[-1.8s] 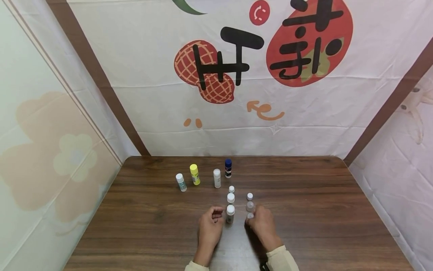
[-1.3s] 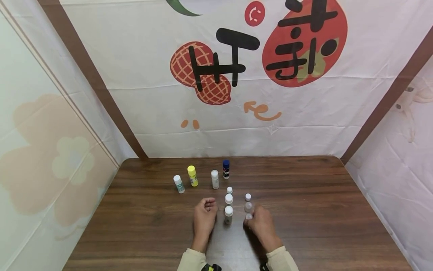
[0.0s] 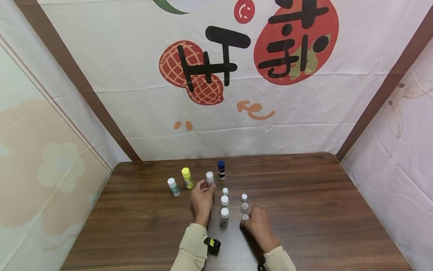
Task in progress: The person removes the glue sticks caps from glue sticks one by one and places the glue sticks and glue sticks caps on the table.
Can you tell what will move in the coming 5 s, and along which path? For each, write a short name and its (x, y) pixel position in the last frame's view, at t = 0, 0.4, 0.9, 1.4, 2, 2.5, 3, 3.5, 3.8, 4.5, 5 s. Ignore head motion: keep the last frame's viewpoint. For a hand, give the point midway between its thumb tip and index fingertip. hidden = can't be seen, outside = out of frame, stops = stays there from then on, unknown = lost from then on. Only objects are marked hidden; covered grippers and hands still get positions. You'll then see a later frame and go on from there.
white glue stick: (210, 181) (210, 181) (209, 183) (207, 188) (205, 194) (206, 196) (205, 197) (205, 198) (207, 198) (221, 199) (229, 202)
translucent glue stick cap: (210, 175) (209, 175) (208, 176) (203, 180) (200, 184) (203, 186) (203, 187) (210, 189) (216, 190) (229, 196) (237, 199)
left hand: (202, 182) (202, 180) (201, 181) (198, 186) (196, 192) (197, 194) (197, 195) (198, 195) (202, 195) (211, 199) (218, 201)
right hand: (237, 221) (237, 221) (237, 221) (237, 221) (234, 223) (235, 223) (238, 220) (241, 203) (234, 200) (228, 200) (229, 199)

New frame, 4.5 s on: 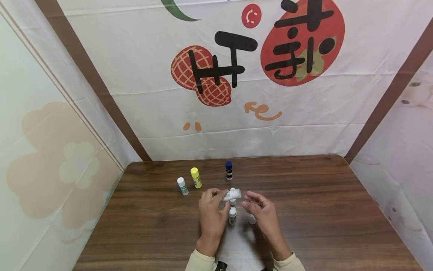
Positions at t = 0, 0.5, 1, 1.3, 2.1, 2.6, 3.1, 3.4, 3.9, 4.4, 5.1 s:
white glue stick: (230, 196) (237, 199) (241, 197) (240, 197) (237, 199) (236, 200) (229, 201) (226, 203) (223, 212) (223, 222) (226, 224)
translucent glue stick cap: (237, 193) (245, 196) (249, 196) (248, 196) (246, 196) (247, 196) (252, 196) (256, 201) (257, 212) (258, 223) (255, 226)
left hand: (220, 196) (227, 198) (232, 196) (231, 197) (228, 199) (227, 201) (222, 199) (217, 203) (215, 212) (216, 220) (218, 222)
right hand: (237, 198) (237, 196) (240, 193) (240, 193) (238, 194) (239, 193) (244, 194) (246, 198) (247, 211) (247, 223) (245, 227)

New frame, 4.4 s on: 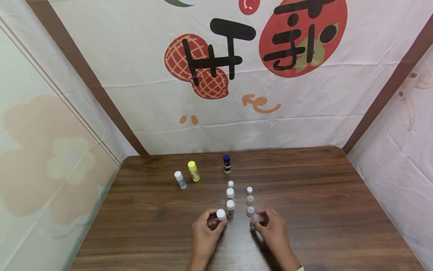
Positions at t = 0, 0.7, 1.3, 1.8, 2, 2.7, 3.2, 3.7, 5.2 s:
blue glue stick cap: (227, 158) (227, 158) (227, 158) (227, 158) (227, 158) (227, 158) (227, 158) (227, 158) (237, 157)
right hand: (246, 218) (243, 221) (243, 219) (244, 197) (239, 181) (226, 164) (220, 161) (216, 159) (224, 157)

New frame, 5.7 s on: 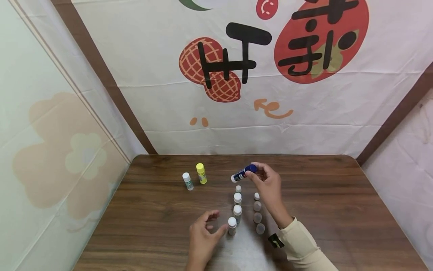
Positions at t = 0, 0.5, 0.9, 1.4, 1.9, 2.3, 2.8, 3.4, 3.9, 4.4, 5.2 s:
dark navy glue stick: (239, 176) (236, 189) (232, 197) (233, 200) (232, 202) (230, 202) (227, 201) (225, 201) (222, 202) (221, 204) (224, 209)
blue glue stick cap: (251, 169) (247, 182) (245, 190) (246, 195) (245, 197) (245, 197) (255, 194) (258, 195) (267, 199) (276, 204) (273, 214)
left hand: (216, 218) (218, 212) (223, 202) (231, 198) (231, 198) (229, 199) (225, 198) (223, 198) (219, 199) (217, 201) (218, 207)
right hand: (239, 168) (236, 182) (233, 189) (233, 194) (233, 195) (234, 195) (244, 191) (247, 193) (256, 196) (265, 201) (261, 213)

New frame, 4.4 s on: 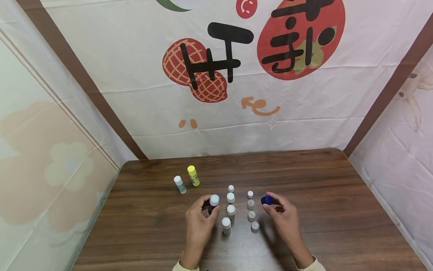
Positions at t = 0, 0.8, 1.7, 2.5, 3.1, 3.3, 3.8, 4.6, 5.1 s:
blue glue stick cap: (267, 200) (265, 211) (262, 213) stops
left hand: (209, 202) (210, 208) (210, 209) (196, 207) (181, 197) (177, 194) (170, 189) (170, 181) (172, 184)
right hand: (256, 199) (254, 211) (253, 215) stops

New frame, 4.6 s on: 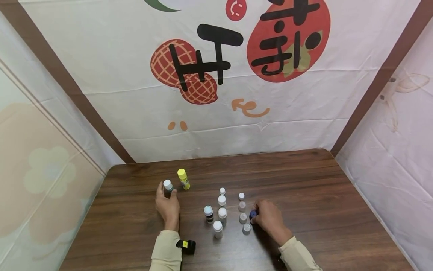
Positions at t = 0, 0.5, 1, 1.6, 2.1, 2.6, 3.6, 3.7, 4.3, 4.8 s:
teal glue stick: (169, 192) (169, 193) (176, 196) (186, 197) (189, 194) (196, 194) (214, 199) (215, 201) (218, 204) (217, 204)
white glue stick cap: (168, 184) (167, 185) (173, 189) (185, 189) (192, 187) (202, 187) (223, 193) (225, 195) (228, 197) (228, 199)
left hand: (159, 185) (162, 188) (169, 193) (179, 194) (183, 191) (192, 189) (208, 197) (210, 198) (214, 201) (213, 202)
right hand: (245, 217) (244, 217) (244, 216) (245, 216) (240, 200) (229, 192) (220, 189) (219, 190) (218, 194) (218, 195)

